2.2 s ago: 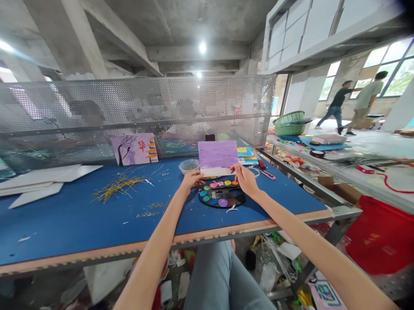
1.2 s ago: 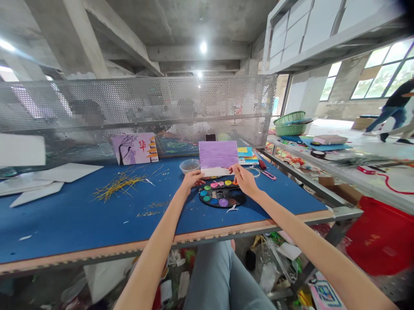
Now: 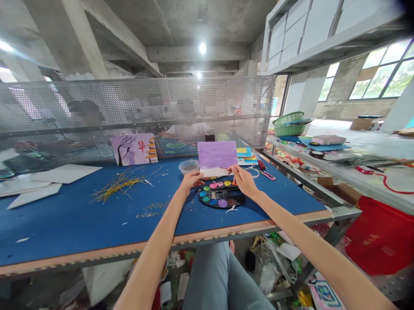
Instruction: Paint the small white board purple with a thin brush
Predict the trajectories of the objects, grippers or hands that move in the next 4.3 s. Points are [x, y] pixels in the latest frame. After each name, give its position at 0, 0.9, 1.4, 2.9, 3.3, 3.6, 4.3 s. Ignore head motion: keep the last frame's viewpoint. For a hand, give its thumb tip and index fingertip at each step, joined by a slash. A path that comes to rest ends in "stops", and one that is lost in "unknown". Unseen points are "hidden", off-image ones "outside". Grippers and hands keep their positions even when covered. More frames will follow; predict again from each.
thin red paintbrush: [227, 169] [232, 169] [229, 190] [227, 169] [228, 168] [227, 169] [234, 167]
right hand: [233, 167]/[228, 172] [235, 165]/[232, 176] [227, 169]/[232, 186] [233, 167]/[229, 172] [234, 166]/[230, 172] [234, 166]/[230, 172] [237, 164]/[233, 170]

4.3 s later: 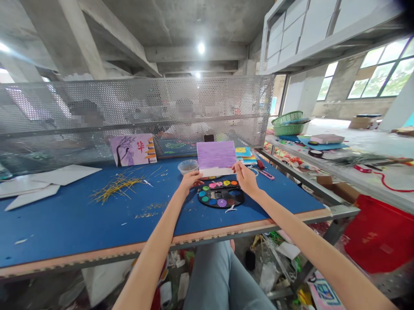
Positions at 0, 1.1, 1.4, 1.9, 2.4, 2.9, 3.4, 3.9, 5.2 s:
thin red paintbrush: [233, 167] [233, 173] [226, 190] [232, 171] [228, 171] [228, 170] [228, 170] [230, 170] [226, 171]
right hand: [236, 164]/[232, 170] [235, 163]/[234, 177] [224, 172]/[229, 188] [236, 161]/[232, 173] [231, 168]/[227, 173] stops

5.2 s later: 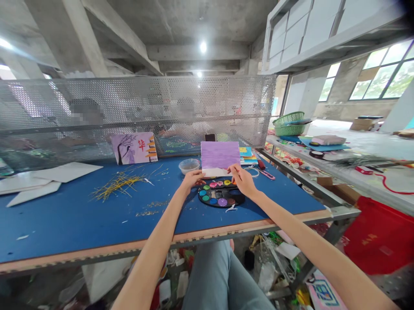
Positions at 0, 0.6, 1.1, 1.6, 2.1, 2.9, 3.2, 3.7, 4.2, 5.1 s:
thin red paintbrush: [227, 171] [228, 170] [227, 170] [227, 170] [232, 168] [228, 188] [233, 172] [189, 162] [189, 160] [226, 189]
right hand: [232, 167]/[228, 172] [233, 167]/[228, 172] [232, 167]/[228, 172] [232, 167]/[227, 172] [237, 164]/[233, 169] [228, 169]/[229, 184] [236, 160]/[232, 174] [187, 157]/[189, 164] [186, 155]/[189, 164] [222, 168]/[227, 185]

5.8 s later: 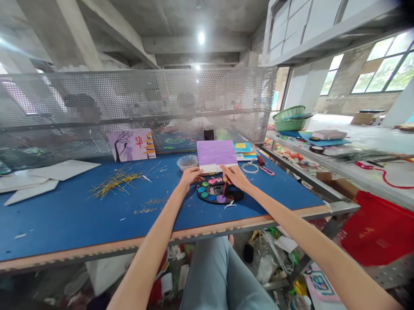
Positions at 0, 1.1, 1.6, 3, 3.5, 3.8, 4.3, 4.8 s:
thin red paintbrush: [225, 186] [224, 165] [223, 165] [223, 165] [223, 165] [224, 165] [223, 166] [229, 163]
right hand: [221, 164]/[227, 181] [228, 160]/[223, 166] [228, 161]/[223, 166] [228, 160]/[223, 167] [227, 160]/[223, 167] [228, 160]/[223, 167] [228, 160]/[223, 167] [232, 157]/[228, 165]

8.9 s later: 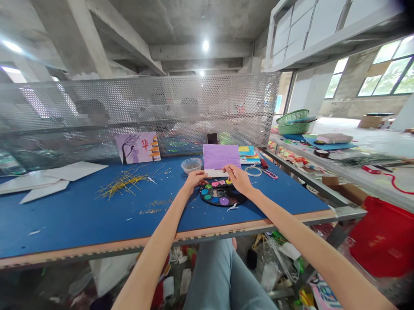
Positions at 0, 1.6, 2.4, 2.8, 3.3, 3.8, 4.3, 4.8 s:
thin red paintbrush: [224, 171] [230, 170] [191, 167] [196, 157] [228, 185] [228, 187] stops
right hand: [227, 166]/[223, 171] [242, 154]/[236, 167] [184, 162]/[187, 164] [203, 146]/[199, 155] [224, 164]/[230, 182] [223, 165]/[229, 181] [224, 164]/[230, 180] [221, 167]/[228, 183]

